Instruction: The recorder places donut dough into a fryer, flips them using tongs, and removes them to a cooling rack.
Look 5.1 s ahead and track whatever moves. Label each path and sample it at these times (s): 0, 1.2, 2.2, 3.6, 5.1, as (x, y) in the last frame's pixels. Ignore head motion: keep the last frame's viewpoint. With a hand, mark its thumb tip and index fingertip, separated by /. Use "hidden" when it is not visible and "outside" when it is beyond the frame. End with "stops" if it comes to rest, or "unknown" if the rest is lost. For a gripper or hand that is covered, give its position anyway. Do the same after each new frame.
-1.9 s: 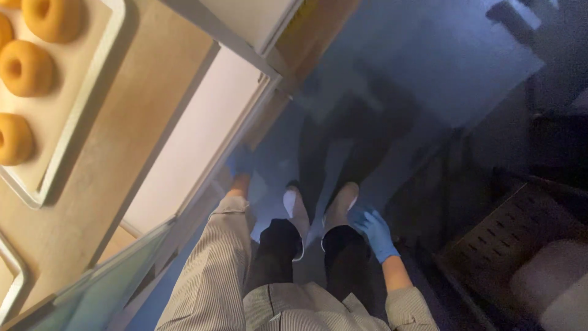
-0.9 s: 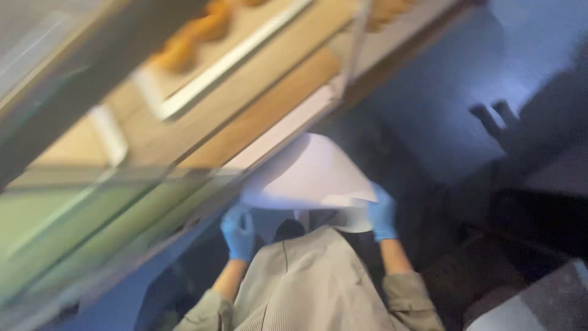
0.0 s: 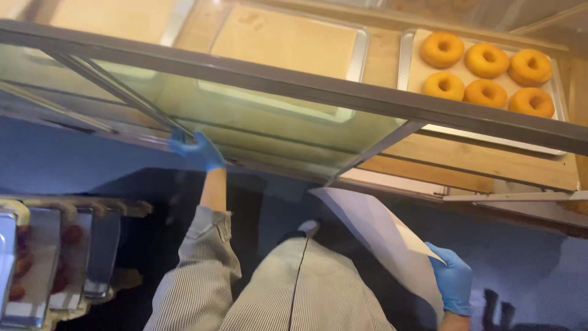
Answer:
white parchment sheet: (386, 239) (442, 253) outside outside outside
sliding glass cabinet door: (257, 124) (275, 209) outside hidden hidden
left hand: (194, 131)/(179, 128) (194, 226)/(193, 224) outside outside outside
right hand: (430, 253)/(431, 244) outside/(436, 308) outside outside outside

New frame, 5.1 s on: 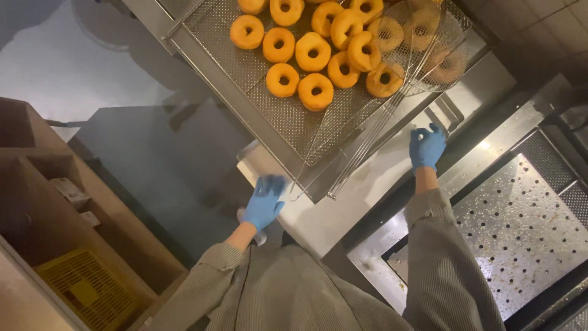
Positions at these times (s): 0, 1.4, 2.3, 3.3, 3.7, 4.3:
white parchment sheet: (331, 207) (131, 241) (145, 161) (127, 177) (122, 181) (120, 183)
metal baking tray: (322, 198) (89, 267) (115, 171) (103, 185) (94, 190) (88, 194)
metal tongs: (444, 115) (444, 115) (304, 164) (272, 160) (155, 114) (187, 97)
golden ring donut: (316, 91) (316, 91) (316, 91) (271, 113) (142, 75) (140, 70)
golden ring donut: (246, 32) (246, 32) (246, 32) (246, 32) (246, 32) (203, 51)
left hand: (284, 204)/(284, 183) (51, 301)/(57, 321) (38, 216)/(61, 218) (10, 234)/(31, 235) (2, 238)/(24, 240) (3, 243)/(20, 246)
right hand: (414, 130)/(417, 130) (236, 214)/(249, 211) (280, 176)/(310, 177) (276, 185)/(273, 187) (183, 138)/(182, 143) (208, 121)/(203, 129)

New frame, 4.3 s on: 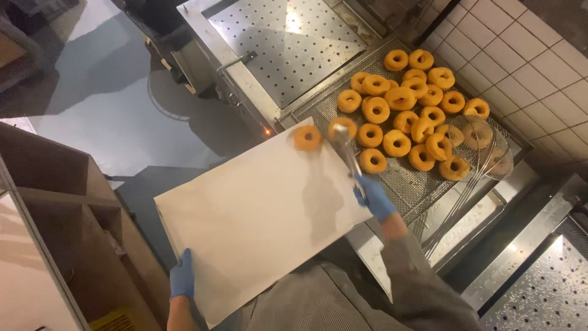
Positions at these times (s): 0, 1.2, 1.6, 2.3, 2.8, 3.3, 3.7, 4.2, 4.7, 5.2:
white parchment sheet: (262, 219) (262, 224) (269, 217) (255, 217) (267, 216) (269, 214) (272, 212) (269, 208) (274, 206) (268, 203)
metal baking tray: (260, 221) (260, 225) (267, 218) (253, 218) (265, 217) (267, 216) (270, 214) (267, 209) (272, 208) (266, 205)
metal tongs: (350, 158) (370, 220) (387, 234) (387, 234) (437, 222) (386, 187) (325, 173) (397, 131) (374, 157) (354, 165)
golden ring donut: (307, 139) (329, 155) (340, 138) (320, 137) (331, 139) (321, 132) (318, 125) (309, 123) (315, 121) (309, 115)
golden ring donut: (342, 130) (344, 178) (354, 161) (332, 158) (343, 160) (334, 151) (330, 143) (320, 140) (323, 141) (316, 134)
golden ring donut: (369, 135) (405, 192) (369, 188) (349, 183) (359, 182) (351, 172) (349, 163) (339, 160) (343, 162) (334, 159)
golden ring donut: (372, 161) (372, 161) (372, 161) (368, 202) (358, 213) (356, 203) (351, 199) (350, 194) (356, 196) (351, 189)
golden ring donut: (397, 143) (397, 143) (397, 143) (397, 143) (397, 143) (375, 141) (295, 138) (286, 135) (290, 135) (284, 129)
golden ring donut: (376, 109) (376, 109) (376, 109) (376, 109) (376, 109) (376, 109) (376, 109) (376, 109) (332, 114) (300, 154)
left hand: (187, 251)/(186, 258) (206, 248)/(203, 257) (206, 233)/(208, 246) (191, 237)/(191, 249) (199, 237)/(200, 251) (199, 241)/(200, 253) (202, 240)/(202, 249) (195, 237)/(195, 247) (197, 233)/(197, 243) (193, 232)/(193, 241)
right hand: (358, 176)/(351, 182) (376, 241)/(364, 240) (403, 260)/(395, 263) (410, 256)/(398, 262) (445, 242)/(435, 252) (398, 203)/(387, 207) (348, 180)/(339, 187) (395, 144)/(393, 149) (383, 173)/(381, 181) (380, 177)/(378, 191)

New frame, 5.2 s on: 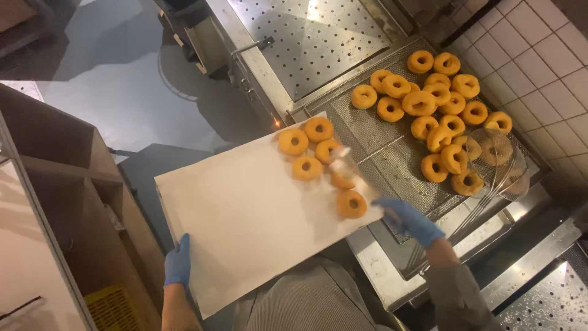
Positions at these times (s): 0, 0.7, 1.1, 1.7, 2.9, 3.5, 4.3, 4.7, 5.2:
white parchment sheet: (266, 211) (270, 212) (264, 211) (266, 219) (262, 221) (261, 224) (262, 220) stops
metal baking tray: (265, 213) (268, 214) (262, 212) (263, 220) (260, 222) (259, 226) (260, 222) (265, 219) (265, 222)
metal tongs: (358, 182) (362, 163) (340, 234) (439, 233) (350, 274) (441, 220) (320, 191) (394, 149) (314, 222)
golden ring donut: (319, 129) (317, 131) (326, 138) (335, 150) (331, 152) (326, 151) (318, 141) stops
golden ring donut: (328, 152) (329, 154) (335, 160) (342, 173) (339, 174) (335, 173) (329, 163) stops
golden ring donut: (343, 178) (345, 177) (349, 184) (356, 198) (353, 198) (349, 196) (345, 185) stops
golden ring donut: (351, 204) (348, 203) (348, 214) (365, 231) (365, 229) (366, 227) (361, 211) stops
golden ring donut: (293, 142) (288, 143) (293, 149) (320, 165) (317, 166) (309, 166) (292, 157) (295, 155) (298, 155)
golden ring donut: (307, 168) (303, 169) (307, 175) (325, 188) (322, 189) (317, 189) (302, 182) (307, 178) (309, 179)
golden ring donut: (364, 97) (341, 125) (315, 200) (328, 211) (326, 212) (323, 211) (317, 203) stops
golden ring donut: (435, 167) (435, 167) (435, 167) (450, 205) (341, 242) (345, 241) (338, 230) stops
golden ring donut: (454, 158) (454, 158) (454, 158) (454, 158) (454, 158) (454, 194) (264, 166) stops
golden ring donut: (390, 109) (390, 109) (390, 109) (390, 109) (390, 109) (390, 109) (390, 109) (391, 124) (291, 201)
right hand: (385, 198)/(381, 211) (377, 179)/(367, 184) (357, 260)/(352, 268) (440, 244)/(425, 244) (370, 303)/(373, 295) (437, 231)/(426, 230) (340, 204)/(334, 211) (396, 159)/(386, 166) (339, 239)/(328, 242)

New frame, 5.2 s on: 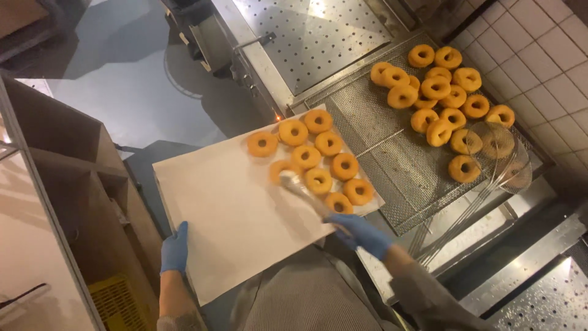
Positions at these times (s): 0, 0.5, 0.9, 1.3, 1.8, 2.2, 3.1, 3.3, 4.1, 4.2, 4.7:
white parchment sheet: (265, 200) (264, 207) (270, 207) (274, 201) (270, 200) (273, 205) (274, 200) (272, 200) (284, 187) (279, 184) (279, 189)
metal baking tray: (263, 201) (262, 209) (268, 208) (272, 202) (268, 201) (271, 206) (272, 202) (270, 202) (282, 189) (277, 186) (277, 191)
metal tongs: (311, 200) (427, 179) (449, 175) (346, 217) (459, 205) (456, 201) (450, 153) (443, 139) (266, 173) (266, 174) (420, 93)
golden ring donut: (318, 120) (327, 128) (328, 127) (331, 123) (335, 124) (333, 126) (329, 118) (325, 120) (320, 99) (314, 95) (321, 103)
golden ring donut: (329, 143) (337, 150) (339, 149) (342, 145) (345, 147) (344, 148) (341, 140) (338, 141) (337, 119) (331, 114) (336, 123)
golden ring donut: (345, 165) (351, 175) (355, 173) (357, 169) (360, 170) (359, 172) (358, 163) (354, 164) (356, 139) (351, 134) (354, 144)
golden ring donut: (358, 191) (364, 200) (368, 198) (370, 194) (373, 197) (373, 197) (373, 188) (370, 189) (374, 162) (369, 157) (372, 167)
golden ring donut: (293, 131) (301, 139) (303, 138) (305, 134) (309, 134) (308, 137) (304, 131) (300, 132) (299, 113) (294, 110) (298, 118)
golden ring donut: (305, 156) (314, 163) (316, 162) (319, 158) (322, 159) (321, 161) (319, 154) (316, 155) (318, 135) (313, 131) (316, 140)
golden ring donut: (318, 180) (324, 189) (327, 187) (331, 182) (332, 184) (333, 185) (332, 178) (329, 180) (335, 157) (330, 153) (331, 163)
golden ring donut: (337, 205) (343, 215) (347, 214) (351, 208) (351, 212) (353, 213) (353, 205) (349, 206) (358, 180) (354, 175) (355, 187)
golden ring donut: (263, 143) (273, 149) (275, 149) (277, 144) (282, 144) (282, 148) (275, 143) (270, 144) (264, 130) (257, 127) (267, 130)
golden ring donut: (283, 173) (290, 173) (292, 172) (293, 168) (298, 166) (298, 169) (292, 164) (287, 165) (286, 148) (279, 145) (286, 149)
golden ring donut: (438, 132) (438, 132) (461, 137) (322, 191) (306, 190) (308, 194) (304, 188) (299, 188) (302, 170) (296, 167) (301, 172)
golden ring donut: (464, 168) (464, 168) (464, 168) (464, 168) (464, 168) (476, 166) (323, 214) (318, 214) (324, 192) (321, 185) (321, 196)
golden ring donut: (424, 120) (424, 120) (424, 120) (424, 120) (424, 120) (424, 120) (424, 120) (436, 108) (224, 150) (238, 145) (246, 150)
left hand: (184, 225)/(181, 232) (192, 229)/(190, 238) (197, 229)/(194, 236) (198, 225)/(195, 232) (200, 222)/(196, 230) (203, 227)/(202, 242) (201, 227)/(201, 234) (199, 227)/(198, 235) (214, 221)/(217, 233) (211, 221)/(215, 233) (210, 227)/(210, 230)
right hand: (335, 215)/(324, 219) (424, 195)/(409, 199) (450, 197)/(435, 198) (377, 240)/(368, 244) (458, 222)/(444, 229) (458, 220)/(451, 230) (456, 168)/(443, 179) (447, 151)/(432, 156) (283, 191)/(278, 201) (286, 188)/(284, 200) (411, 116)/(435, 114)

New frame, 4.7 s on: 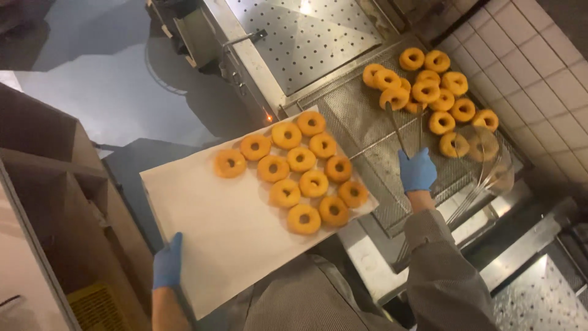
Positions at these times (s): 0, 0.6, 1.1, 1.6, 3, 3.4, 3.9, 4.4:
white parchment sheet: (257, 204) (267, 195) (266, 185) (262, 195) (252, 192) (260, 194) (262, 189) (257, 186)
metal baking tray: (255, 206) (265, 197) (265, 187) (260, 197) (251, 194) (259, 196) (260, 191) (255, 187)
metal tongs: (407, 131) (396, 113) (281, 196) (370, 114) (337, 170) (391, 94) (370, 155) (336, 233)
golden ring donut: (311, 123) (315, 115) (306, 105) (308, 111) (299, 108) (305, 111) (305, 105) (305, 103)
golden ring donut: (322, 145) (327, 137) (319, 126) (321, 132) (312, 129) (319, 133) (318, 127) (319, 125)
golden ring donut: (338, 168) (342, 160) (336, 146) (338, 155) (330, 149) (335, 155) (336, 149) (334, 146)
golden ring donut: (352, 193) (356, 185) (352, 169) (353, 178) (344, 173) (352, 179) (351, 173) (349, 169)
golden ring donut: (286, 134) (290, 127) (283, 118) (284, 124) (276, 121) (281, 125) (281, 120) (282, 116)
golden ring donut: (300, 159) (304, 151) (300, 139) (300, 147) (292, 144) (297, 148) (298, 143) (298, 139)
golden ring donut: (313, 184) (317, 176) (314, 162) (314, 170) (307, 166) (314, 172) (314, 166) (314, 161)
golden ring donut: (334, 211) (337, 202) (336, 186) (335, 196) (327, 191) (334, 198) (334, 191) (332, 187)
golden ring donut: (255, 146) (260, 139) (255, 130) (256, 137) (247, 134) (252, 139) (252, 133) (253, 128)
golden ring donut: (273, 168) (276, 161) (274, 150) (274, 157) (266, 154) (271, 160) (272, 153) (272, 149)
golden ring donut: (285, 193) (288, 185) (288, 172) (286, 181) (280, 176) (285, 183) (286, 177) (286, 172)
golden ring donut: (303, 220) (308, 209) (306, 194) (305, 204) (296, 199) (302, 205) (303, 199) (302, 194)
golden ring donut: (230, 163) (235, 154) (229, 145) (228, 151) (218, 145) (223, 151) (222, 145) (224, 140)
golden ring donut: (394, 98) (383, 83) (242, 172) (247, 176) (237, 169) (242, 176) (242, 170) (243, 163)
golden ring donut: (386, 79) (386, 79) (386, 79) (386, 79) (256, 198) (260, 206) (262, 199) (261, 192)
golden ring donut: (402, 87) (402, 87) (402, 87) (402, 87) (402, 87) (382, 65) (336, 110) (271, 209)
left hand: (179, 240)/(178, 241) (186, 225)/(185, 233) (188, 217)/(187, 226) (185, 223)/(185, 236) (177, 224)/(178, 238) (181, 230)/(183, 239) (184, 224)/(185, 230) (183, 217)/(185, 228)
right hand: (397, 152)/(418, 154) (399, 133)/(411, 130) (311, 209)/(302, 218) (377, 137)/(366, 142) (362, 193)/(359, 202) (393, 101)/(385, 111) (394, 175)/(390, 184) (374, 231)/(369, 241)

